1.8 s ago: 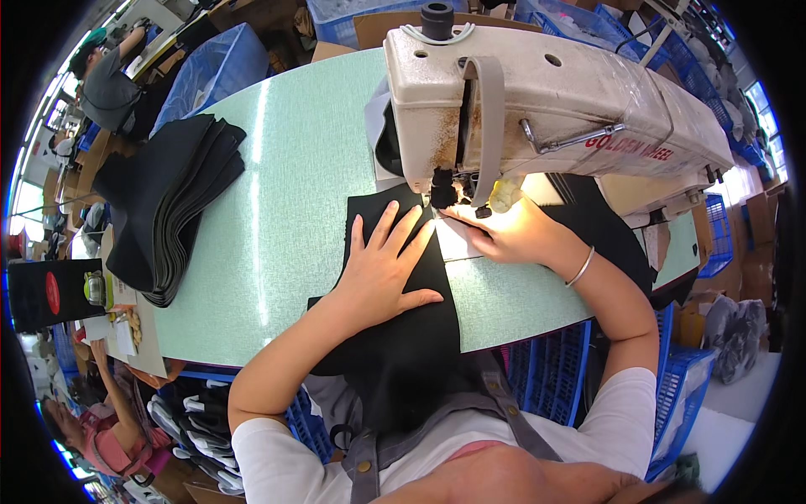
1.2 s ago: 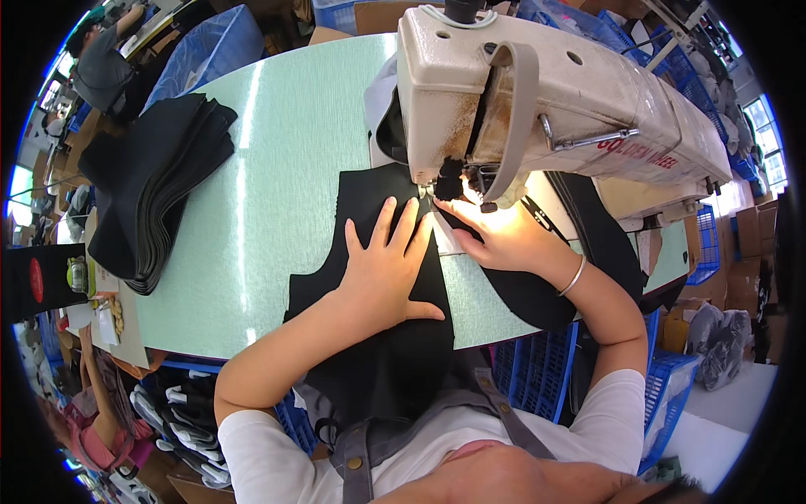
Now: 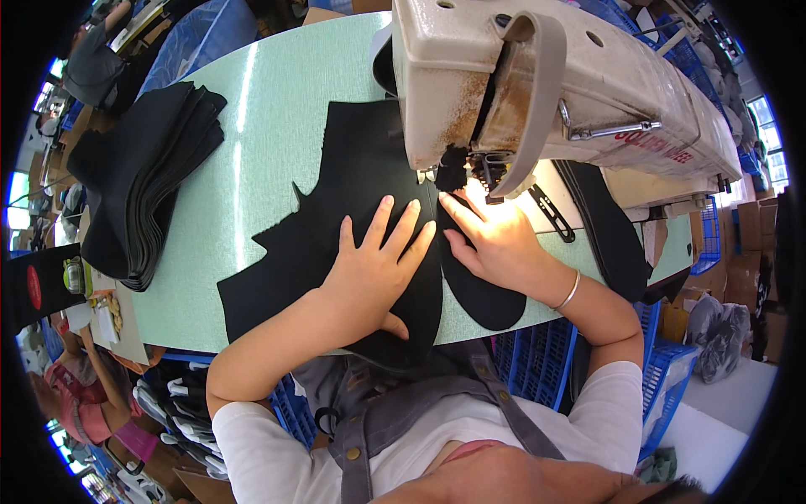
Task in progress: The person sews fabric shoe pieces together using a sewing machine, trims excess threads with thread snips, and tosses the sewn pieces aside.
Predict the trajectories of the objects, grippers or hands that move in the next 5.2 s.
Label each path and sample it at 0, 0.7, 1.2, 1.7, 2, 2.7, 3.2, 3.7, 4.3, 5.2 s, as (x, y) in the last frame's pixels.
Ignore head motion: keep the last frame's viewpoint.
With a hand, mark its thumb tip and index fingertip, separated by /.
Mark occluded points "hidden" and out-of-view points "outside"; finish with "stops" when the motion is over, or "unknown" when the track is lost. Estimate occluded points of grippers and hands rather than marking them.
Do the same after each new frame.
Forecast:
black fabric shoe upper piece: (346, 237) (340, 198) (336, 175) (334, 152) (331, 136) (328, 147) (328, 150) (328, 149) (332, 153) (328, 137)
black fabric sole piece: (479, 283) (459, 239) (454, 211) (450, 193) (446, 186) (447, 176) (448, 180) (446, 180) hidden hidden
left hand: (395, 328)/(428, 229) (399, 329)/(415, 289) (395, 282)/(402, 274) (399, 250)/(409, 241) (396, 226)/(408, 219) (406, 208)/(420, 192) (417, 206)/(427, 196) (409, 205)/(419, 193) (399, 215)/(411, 207) (411, 208)/(408, 200)
right hand: (455, 237)/(447, 198) (467, 234)/(451, 210) (468, 217)/(455, 200) (469, 212)/(451, 192) (465, 202)/(448, 184) (462, 197)/(445, 182) (460, 211)/(445, 197) (462, 208)/(447, 193) (458, 206)/(458, 189) (453, 200)/(439, 181)

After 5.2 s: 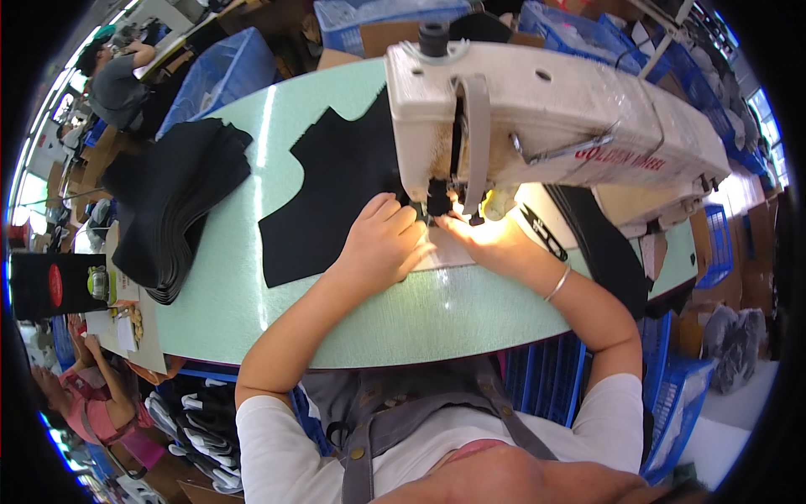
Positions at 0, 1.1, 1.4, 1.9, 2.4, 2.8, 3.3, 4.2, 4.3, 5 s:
grey sewn fabric bootie: (481, 28) (481, 28) (518, 54) (389, 25) (266, 293) (259, 351) (196, 374) (295, 338) (329, 328) (353, 387)
black thread snips: (543, 232) (526, 231) (521, 233) (511, 236) (529, 237) (481, 233) (386, 206) (517, 231) (539, 236) (539, 236)
left hand: (415, 239)/(412, 232) (452, 77)/(452, 63) (445, 77)/(442, 65) (377, 63)/(374, 56) (314, 179)/(322, 182) (330, 204)/(342, 211) (300, 238)/(307, 254) (330, 211)/(337, 207) (321, 228)/(320, 211) (416, 337)/(442, 300)
right hand: (453, 231)/(440, 214) (539, 254)/(534, 229) unknown

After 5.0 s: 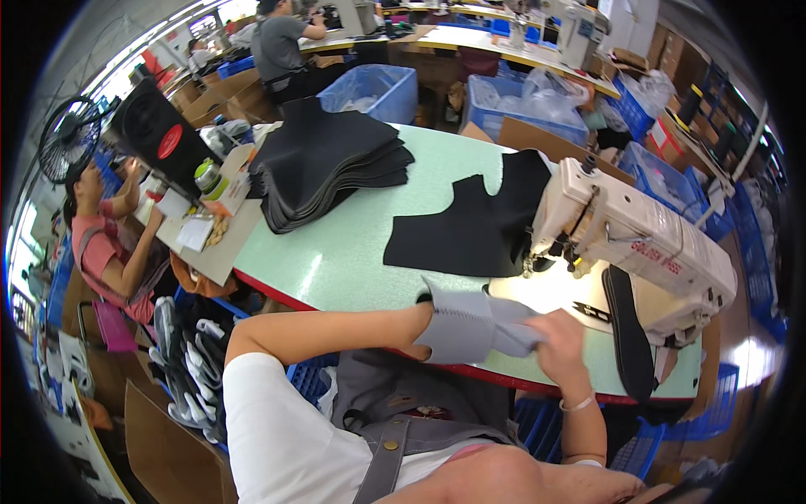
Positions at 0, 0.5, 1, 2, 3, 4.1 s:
grey sewn fabric bootie: (476, 325) (495, 394) (442, 313) (405, 302) (493, 349) (473, 312)
left hand: (477, 353)/(508, 332) (466, 392)/(485, 385) unknown
right hand: (537, 335)/(530, 324) (575, 251)/(562, 251) (490, 368)/(501, 326) (417, 393)/(408, 384) (540, 348)/(550, 353) (495, 338)/(497, 324)

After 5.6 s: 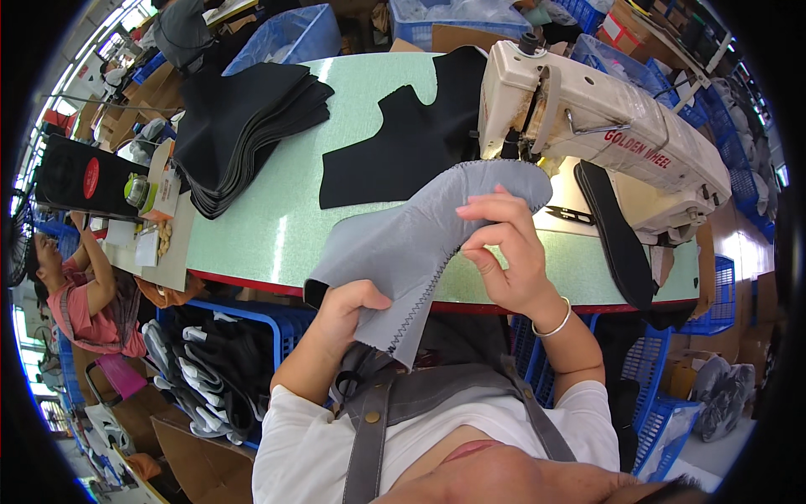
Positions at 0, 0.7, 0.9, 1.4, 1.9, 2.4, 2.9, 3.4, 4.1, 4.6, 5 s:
grey sewn fabric bootie: (416, 246) (397, 222) (394, 212) (393, 216) (389, 216) (391, 213) (383, 211) (416, 217) (411, 211) (406, 216) (406, 217)
black thread snips: (569, 214) (555, 213) (559, 219) (473, 239) (454, 235) (460, 246) (458, 243) (478, 248) (522, 268) (488, 245) (489, 240)
left hand: (381, 302)/(403, 240) (327, 292)/(363, 237) (354, 298)/(378, 246) (382, 312)/(393, 256) (401, 312)/(413, 266) (383, 307)/(399, 258) (396, 309)/(414, 269) (367, 300)/(389, 238) (353, 295)/(378, 238) (378, 311)/(395, 249) (379, 312)/(396, 252)
right hand: (461, 252)/(471, 250) (554, 223)/(557, 208) (562, 218)/(565, 217) (458, 251)/(475, 224) (444, 241)/(456, 215) (443, 256)/(457, 229) (439, 250)/(454, 225) (434, 242)/(442, 223) (477, 257)/(485, 250) (438, 248)/(447, 233) (441, 252)/(445, 243)

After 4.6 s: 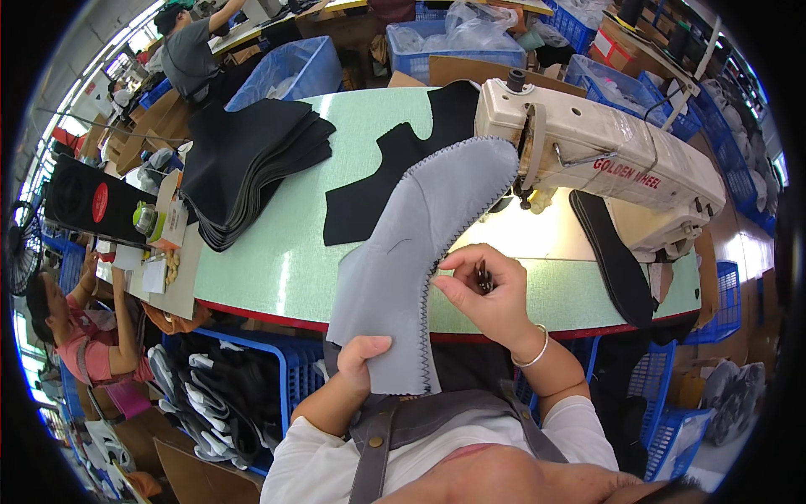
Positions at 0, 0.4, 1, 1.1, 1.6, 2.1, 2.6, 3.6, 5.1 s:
grey sewn fabric bootie: (405, 252) (406, 252) (402, 251) (407, 249) (406, 242) (400, 243) (405, 254) (408, 238) (338, 249)
black thread snips: (484, 277) (485, 272) (487, 264) (493, 265) (487, 265) (482, 277) (479, 289) (468, 272) (540, 258)
left hand: (380, 342)/(396, 283) (381, 343)/(397, 285) (392, 351)/(409, 294) (388, 348)/(406, 287) (390, 354)/(405, 298) (362, 339)/(382, 283) (368, 346)/(390, 284) (337, 342)/(364, 267) (370, 310)/(360, 272)
right hand: (436, 281)/(445, 267) (439, 286)/(443, 276) (437, 281)/(442, 273) (445, 280)/(448, 274) (436, 287)/(443, 283) (463, 286)/(475, 264) (427, 281)/(446, 269) (452, 271)/(473, 248) (534, 262)/(542, 248)

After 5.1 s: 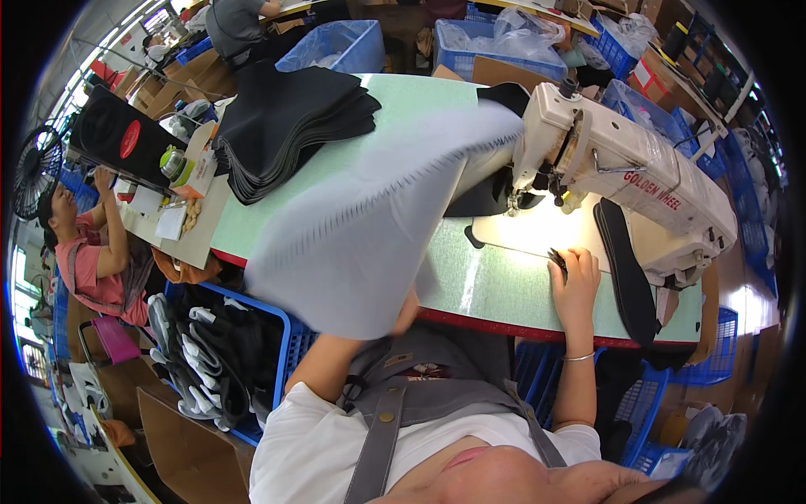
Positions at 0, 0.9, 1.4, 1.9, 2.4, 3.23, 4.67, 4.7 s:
black fabric shoe upper piece: (485, 195) (485, 195) (485, 195) (485, 195) (485, 195) (465, 163) (451, 169) (450, 170)
grey sewn fabric bootie: (371, 220) (386, 225) (425, 242) (502, 262) (499, 270) hidden hidden hidden
black thread snips: (559, 263) (580, 272) (580, 272) (580, 272) (580, 272) (580, 272) (568, 259) (571, 251)
left hand: (392, 286)/(389, 247) (341, 293)/(356, 242) (399, 322)/(417, 276) (392, 262)/(448, 251) (442, 305)/(483, 261) (435, 224)/(443, 190) (346, 221)/(385, 195) (345, 219)/(385, 196)
right hand: (553, 267)/(563, 254) (499, 290)/(516, 247) (555, 290)/(555, 272) (614, 301)/(611, 285) (611, 296)/(608, 283) (685, 392)/(693, 387) (578, 278)/(573, 259) (577, 274)/(573, 253)

